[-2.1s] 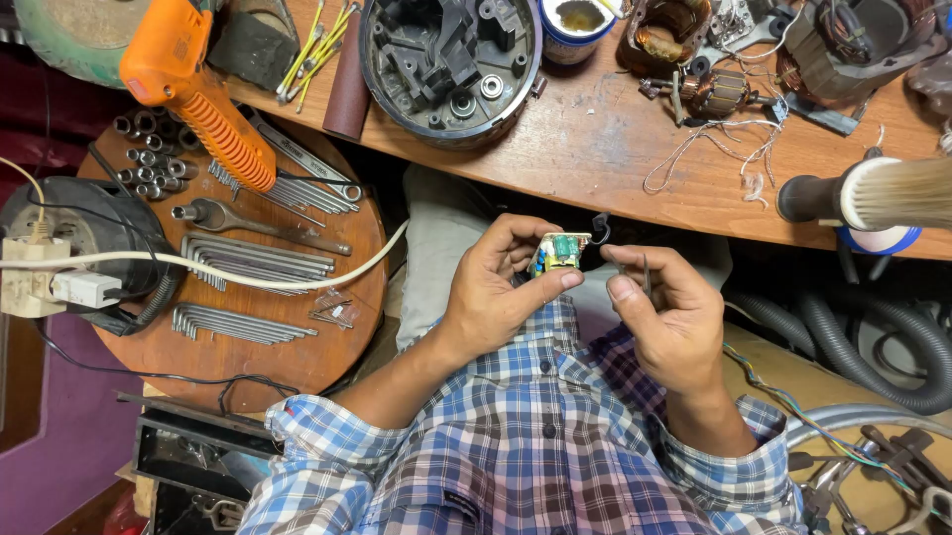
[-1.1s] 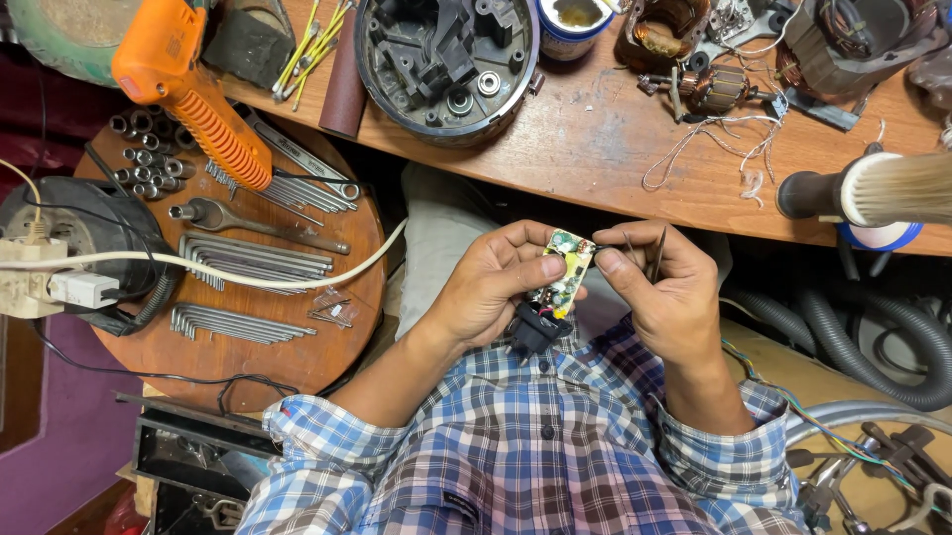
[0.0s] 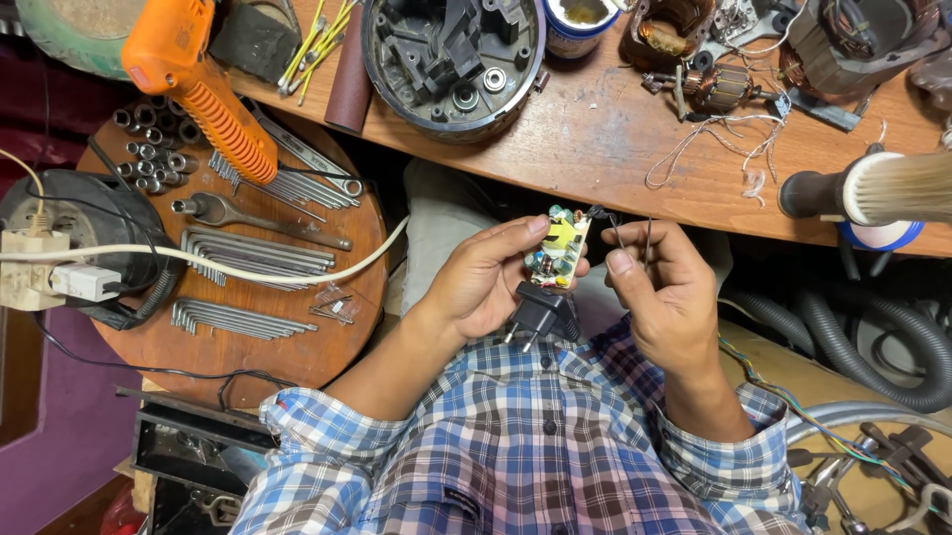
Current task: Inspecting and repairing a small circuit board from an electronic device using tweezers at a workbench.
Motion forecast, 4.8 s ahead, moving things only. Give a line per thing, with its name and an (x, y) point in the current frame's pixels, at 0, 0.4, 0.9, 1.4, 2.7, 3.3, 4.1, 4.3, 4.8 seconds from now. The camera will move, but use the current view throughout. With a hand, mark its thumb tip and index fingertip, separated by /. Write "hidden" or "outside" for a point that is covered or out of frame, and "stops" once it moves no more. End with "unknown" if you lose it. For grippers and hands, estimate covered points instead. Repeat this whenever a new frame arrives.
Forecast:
metal tweezers: (641, 257) (634, 255) (633, 254) (629, 259) (620, 261) (624, 272) stops
left hand: (546, 229)/(564, 233) (538, 224)/(558, 232) (545, 219)/(560, 223) (561, 261)/(564, 224) (553, 234)/(559, 235) (556, 240)/(559, 224) (565, 247)/(552, 213) (557, 243)/(552, 215) (555, 240)/(551, 215)
right hand: (616, 250)/(610, 230) (611, 252)/(605, 235) (610, 255)/(604, 236) (609, 259)/(603, 240) (597, 257)/(593, 240) (584, 266)/(581, 247) (578, 272)/(578, 264) stops

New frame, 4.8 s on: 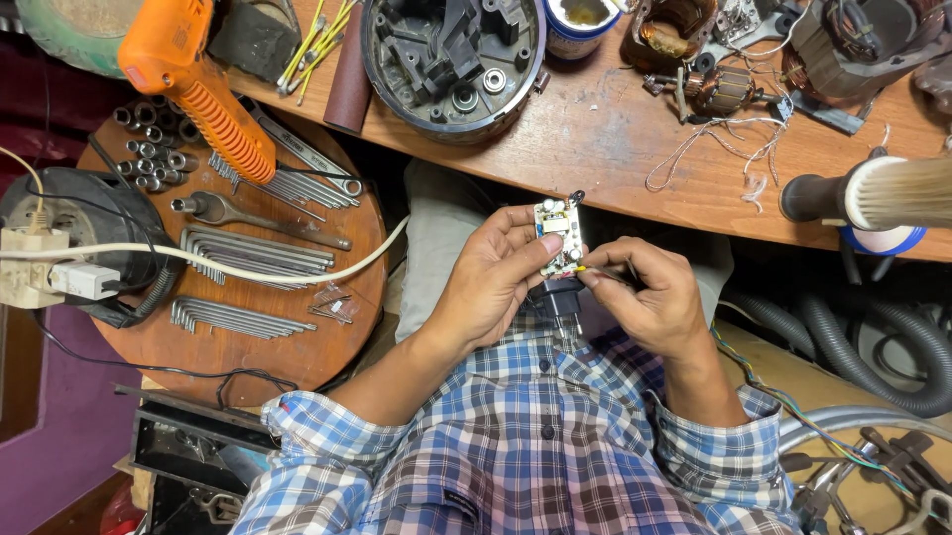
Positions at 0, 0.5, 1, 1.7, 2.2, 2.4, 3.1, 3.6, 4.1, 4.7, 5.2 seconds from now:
small circuit board with attached black plug casing: (559, 239) (562, 239) (564, 241) (566, 248) (566, 252) (567, 253) (579, 249) stops
metal tweezers: (619, 276) (623, 273) (639, 265) (635, 268) (637, 264) (639, 257) (649, 245) stops
left hand: (556, 240)/(552, 215) (557, 239)/(553, 216) (564, 252)/(559, 216) (574, 270)/(565, 221) (575, 270)/(561, 235) (577, 268)/(574, 234) (584, 270)/(587, 227) (580, 264)/(571, 218) (560, 256)/(569, 222) stops
right hand: (584, 272)/(584, 264) (585, 269)/(584, 264) (641, 260)/(609, 241) (590, 258)/(598, 233) (594, 258)/(600, 238) (592, 257)/(600, 235) (602, 244)/(598, 215) (608, 246)/(601, 221) stops

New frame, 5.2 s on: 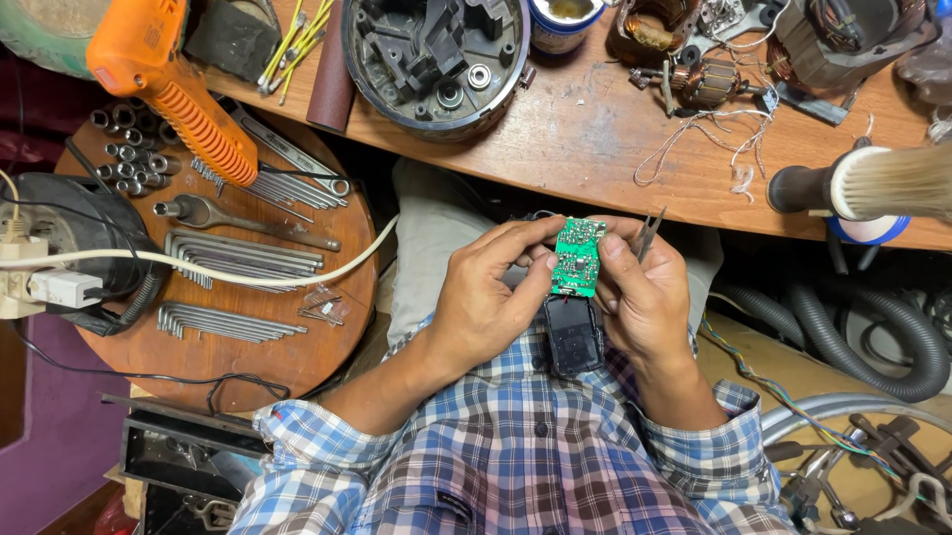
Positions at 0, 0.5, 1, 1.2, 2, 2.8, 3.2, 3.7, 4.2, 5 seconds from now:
metal tweezers: (647, 241) (650, 237) (651, 232) (641, 231) (629, 228) (637, 235) stops
left hand: (549, 255)/(563, 222) (551, 265)/(567, 221) (554, 272)/(564, 210) (560, 275)/(567, 212) (554, 276)/(549, 205) (559, 276)/(560, 206) (570, 280)/(561, 207) (546, 274)/(561, 207) (539, 268)/(561, 210) (541, 272)/(562, 217)
right hand: (606, 241)/(592, 227) (612, 233)/(598, 218) (611, 232)/(601, 213) (597, 230)/(593, 206) (593, 231)/(582, 211) (599, 236)/(590, 205) (597, 233)/(590, 203) (600, 235)/(591, 206) (601, 236)/(590, 209) (601, 233)/(600, 219)

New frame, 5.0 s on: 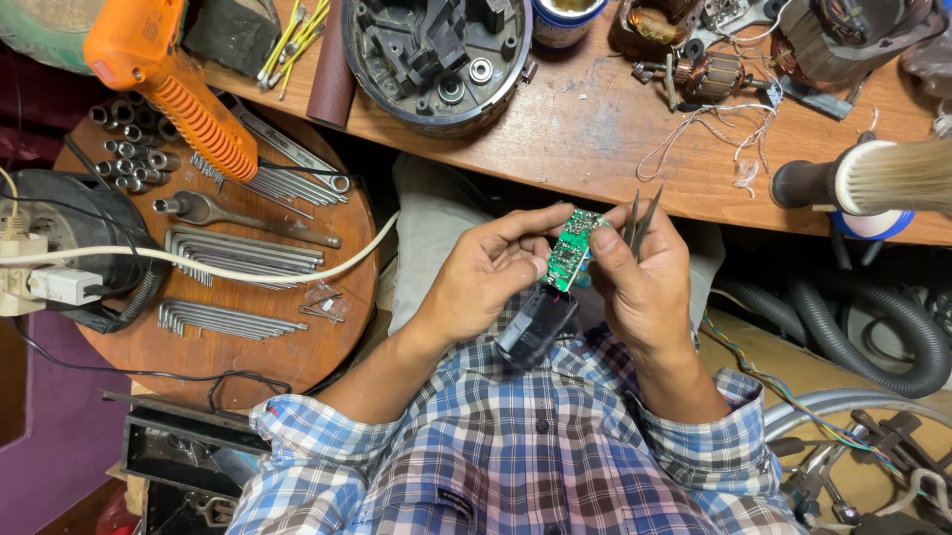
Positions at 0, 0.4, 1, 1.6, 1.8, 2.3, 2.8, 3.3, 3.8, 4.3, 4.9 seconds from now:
small circuit board with attached black plug casing: (571, 248) (569, 250) (575, 246) (552, 227) (550, 224) (550, 222) (546, 222) (544, 225) (538, 238) (538, 234) (534, 226)
metal tweezers: (637, 226) (631, 223) (635, 217) (642, 262) (630, 273) (633, 264) (633, 251) (634, 260) (641, 272) (638, 287) (634, 291)
left hand: (540, 268)/(561, 212) (542, 272)/(567, 217) (551, 268)/(568, 217) (523, 240)/(566, 200) (519, 236)/(566, 197) (528, 251)/(557, 183) (541, 266)/(549, 181) (537, 272)/(540, 175) (542, 258)/(528, 202) (551, 269)/(524, 208) (552, 252)/(517, 207)
right hand: (600, 228)/(599, 214) (591, 223)/(600, 230) (598, 213)/(600, 217) (589, 259)/(598, 236) (585, 262)/(584, 239) (591, 259)/(587, 234) (578, 263)/(596, 232) (574, 268)/(595, 239) (584, 271)/(607, 246) (587, 269)/(609, 251) (589, 274)/(605, 258)

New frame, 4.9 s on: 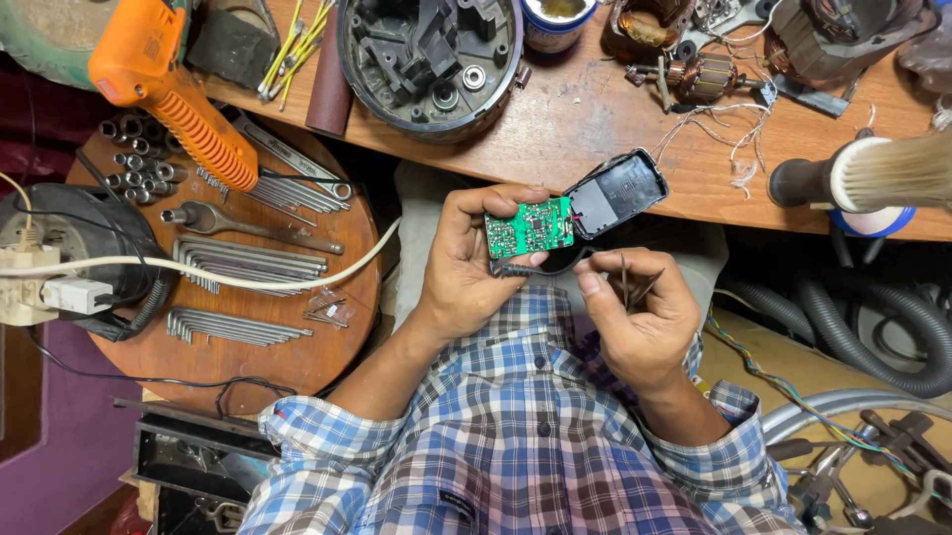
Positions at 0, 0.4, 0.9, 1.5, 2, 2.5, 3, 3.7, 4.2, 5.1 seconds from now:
small circuit board with attached black plug casing: (530, 229) (532, 228) (528, 227) (529, 226) (534, 227) (543, 239) (551, 247) (541, 233) (538, 229) (539, 225)
metal tweezers: (632, 291) (624, 291) (576, 303) (582, 304) (628, 281) (626, 266) (632, 257) (633, 268) (627, 271) (626, 263)
left hand: (548, 254)/(511, 210) (550, 253)/(516, 213) (549, 247)/(516, 218) (550, 248)/(515, 217) (556, 253)/(515, 206) (564, 259)/(532, 227) (572, 260)/(553, 242) (559, 253)/(526, 214) (552, 248)/(523, 201) (554, 249)/(525, 199)
right hand: (587, 275)/(602, 258) (596, 274)/(588, 247) (558, 288)/(544, 260) (578, 275)/(557, 249) (588, 266)/(591, 248) (583, 252)/(588, 234) (587, 246)/(591, 236) (597, 250)/(589, 235) stops

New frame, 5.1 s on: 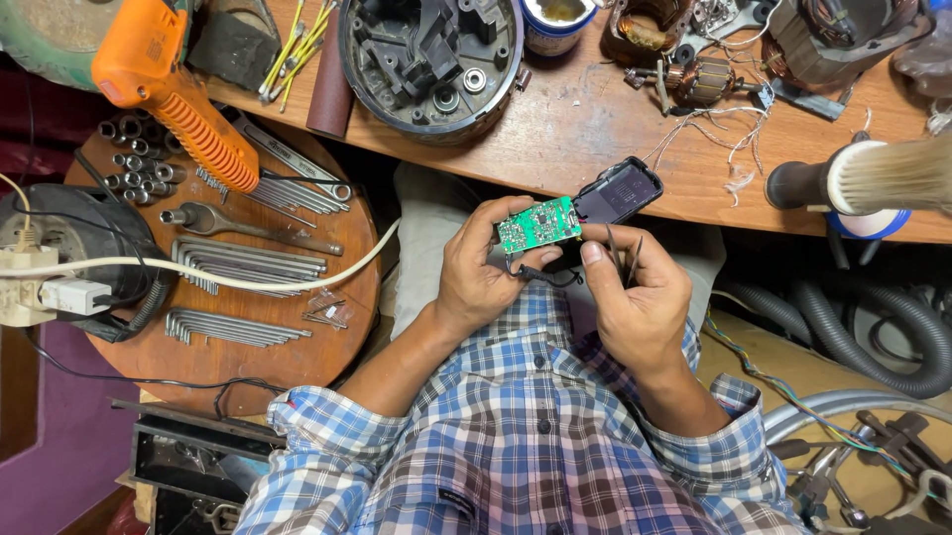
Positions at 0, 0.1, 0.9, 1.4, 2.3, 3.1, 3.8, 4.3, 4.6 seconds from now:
small circuit board with attached black plug casing: (538, 226) (538, 227) (539, 226) (544, 238) stops
metal tweezers: (625, 263) (625, 263) (624, 260) (624, 259) (621, 259) (625, 256) (708, 266) (696, 264) (678, 267)
left hand: (554, 249)/(524, 200) (555, 250)/(525, 202) (552, 248)/(524, 202) (559, 255)/(537, 218) stops
right hand: (592, 247)/(584, 230) (591, 245)/(583, 228) (589, 246)/(584, 230) (578, 244)/(585, 235) (583, 244)/(585, 236) (594, 241)/(590, 237) (814, 342)/(664, 220) (670, 266)/(630, 237) (646, 256)/(665, 245)

